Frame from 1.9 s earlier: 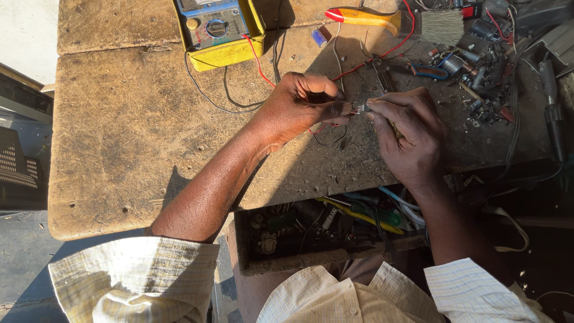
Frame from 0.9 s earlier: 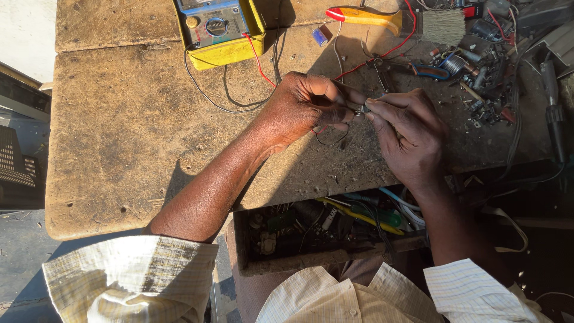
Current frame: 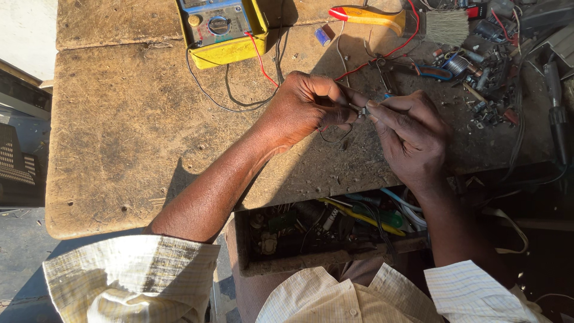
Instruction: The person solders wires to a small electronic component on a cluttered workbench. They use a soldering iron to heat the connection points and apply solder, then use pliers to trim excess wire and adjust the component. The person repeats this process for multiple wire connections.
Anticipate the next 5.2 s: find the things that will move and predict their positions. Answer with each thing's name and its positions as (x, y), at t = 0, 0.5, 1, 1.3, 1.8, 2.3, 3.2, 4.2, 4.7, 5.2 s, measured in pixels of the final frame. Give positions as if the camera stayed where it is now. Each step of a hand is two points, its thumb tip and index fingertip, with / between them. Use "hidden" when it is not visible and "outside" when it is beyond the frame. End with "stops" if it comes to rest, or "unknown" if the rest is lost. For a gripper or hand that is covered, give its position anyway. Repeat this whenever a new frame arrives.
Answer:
small transistor with red and black wires: (363, 111) (364, 111) (366, 108) (364, 109) (357, 111) (361, 104) (359, 101) stops
soldering iron: (557, 112) (557, 112) (557, 112) (557, 112) (559, 128) outside (433, 175) (420, 167) stops
left hand: (348, 118)/(343, 119) (351, 118)/(351, 114) (349, 115)/(348, 114) (342, 114)/(341, 112) (337, 115)/(340, 114) (331, 107)/(340, 108) stops
right hand: (373, 115)/(369, 102) (373, 115)/(370, 103) (377, 113)/(379, 97) (424, 107)/(455, 78) (559, 162)/outside outside (450, 198)/(473, 192) (431, 187)/(448, 182) stops

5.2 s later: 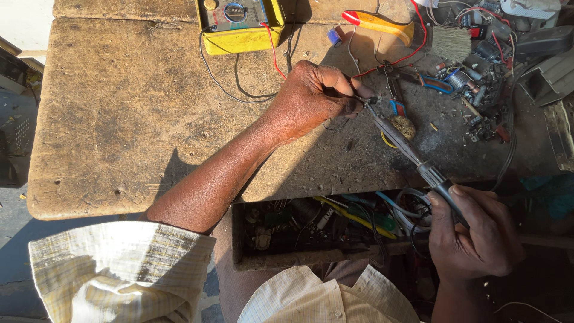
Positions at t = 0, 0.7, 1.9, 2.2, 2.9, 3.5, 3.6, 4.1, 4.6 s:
small transistor with red and black wires: (371, 100) (372, 101) (374, 101) (376, 102) (370, 110) (381, 110) (382, 111) (378, 103) (384, 102)
soldering iron: (429, 172) (424, 175) (496, 178) (549, 182) outside (535, 139) (545, 129) stops
left hand: (346, 102)/(353, 106) (347, 103)/(353, 106) (349, 107)/(355, 104) (353, 104)/(354, 103) (346, 108)/(352, 107) (346, 105)/(357, 108) (346, 107)/(357, 107) (350, 101)/(361, 101) (359, 118)/(372, 110)
right hand: (436, 193)/(455, 189) (432, 199)/(447, 190) (509, 210)/(529, 199) (543, 225)/(557, 217) outside (537, 157)/(554, 151) (502, 146)/(523, 134) (377, 102)/(383, 86) (392, 98)/(394, 86)

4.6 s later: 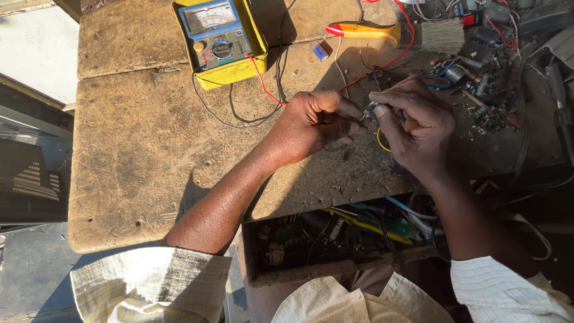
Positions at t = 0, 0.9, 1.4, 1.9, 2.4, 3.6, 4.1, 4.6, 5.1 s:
small transistor with red and black wires: (370, 111) (351, 83) (351, 85) (348, 84) (314, 57) (279, 39) (326, 90) (324, 111) (322, 129)
short white wire: (339, 66) (339, 66) (339, 66) (339, 66) (339, 66) (339, 66) (337, 129) (363, 84) (342, 129)
left hand: (349, 130)/(360, 120) (343, 109)/(351, 100) (344, 113)/(348, 91) (344, 109)/(353, 75) (314, 81)/(307, 50) (270, 56)/(261, 41) (305, 116)/(311, 103) (328, 133)/(323, 107) (316, 112)/(325, 91)
right hand: (378, 106)/(376, 95) (373, 109)/(373, 90) (382, 98)/(386, 91) (387, 97)/(392, 86) (403, 95)/(406, 86) (396, 102)/(399, 96) (319, 82)/(324, 83) (389, 7)/(389, 17) (340, 140)/(353, 122)

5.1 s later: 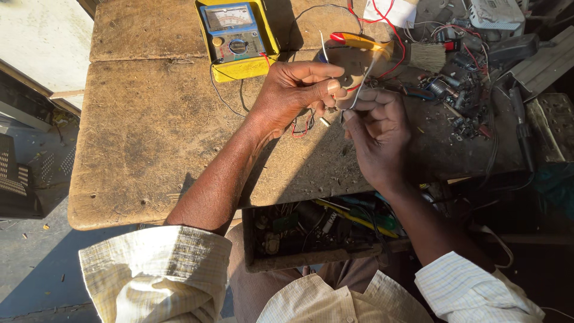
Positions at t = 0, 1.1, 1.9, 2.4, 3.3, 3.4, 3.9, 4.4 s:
wire stripper pliers with blue and red handles: (411, 92) (411, 92) (411, 92) (411, 92) (375, 94) (373, 90) (423, 52) (315, 152)
short white wire: (351, 106) (335, 137) (331, 128) (331, 145) (302, 88) (299, 85) (308, 121) (294, 77)
left hand: (333, 86)/(340, 71) (340, 87)/(347, 84) (333, 75)/(338, 77) (352, 118)/(361, 102) (327, 89)/(328, 91) (327, 88)/(328, 88) (324, 79)/(323, 84) (319, 75)/(322, 76)
right hand: (351, 113)/(363, 97) (356, 99)/(359, 89) (358, 104)/(377, 90) (358, 105)/(363, 99) (369, 106)/(384, 102) (371, 101)/(385, 96) (422, 59)/(426, 43) (307, 156)/(305, 130)

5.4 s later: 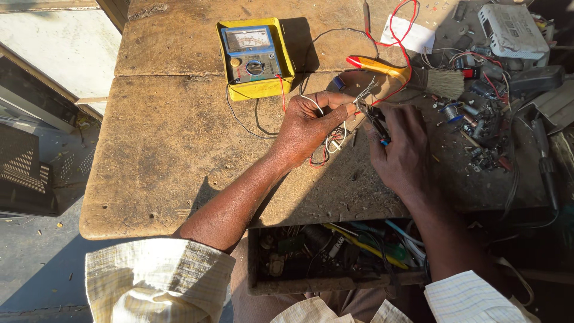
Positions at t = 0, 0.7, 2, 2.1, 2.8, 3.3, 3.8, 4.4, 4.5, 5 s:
wire stripper pliers with blue and red handles: (375, 121) (372, 121) (429, 122) (432, 117) (436, 116) (435, 109) (435, 112) (379, 126) (376, 124) (374, 124)
short white wire: (337, 139) (337, 144) (329, 142) (331, 142) (361, 148) (337, 139) (327, 115) (317, 113) stops
left hand: (351, 111)/(355, 105) (349, 111)/(353, 109) (338, 106)/(345, 96) (336, 104)/(342, 100) (351, 112)/(357, 110) (345, 111)/(357, 102) (350, 113)/(359, 106) (354, 119)/(359, 111) (353, 118)/(359, 112) (350, 117)/(355, 113)
right hand: (366, 126)/(379, 103) (366, 127)/(375, 116) (453, 103)/(429, 113) (445, 103)/(426, 116) (412, 119)/(413, 116) (443, 98)/(429, 102) (412, 123)/(433, 99) (377, 129)/(384, 111) (376, 128)/(383, 110) (374, 129)/(382, 117)

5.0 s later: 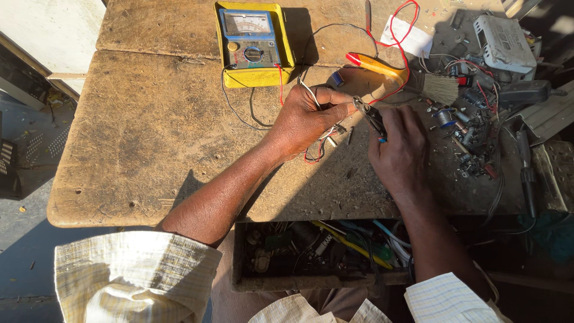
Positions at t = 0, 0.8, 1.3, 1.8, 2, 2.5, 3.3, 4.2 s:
wire stripper pliers with blue and red handles: (372, 118) (371, 119) (415, 111) (435, 107) (461, 106) (417, 134) (435, 116) (374, 152)
short white wire: (314, 99) (326, 104) (323, 124) (346, 94) (333, 97) (354, 135) (357, 133) (361, 90)
left hand: (349, 109)/(353, 106) (349, 108)/(352, 111) (347, 110)/(320, 122) (333, 91)/(338, 93) (349, 99)/(342, 101) (348, 137)/(346, 122) (364, 126)/(365, 123) (358, 102)/(358, 113)
right hand: (371, 125)/(381, 113) (370, 126)/(379, 117) (396, 111)/(390, 123) (442, 98)/(423, 99) (423, 109)/(432, 97) (371, 136)/(387, 125) (396, 118)/(409, 114) (336, 162)/(355, 145)

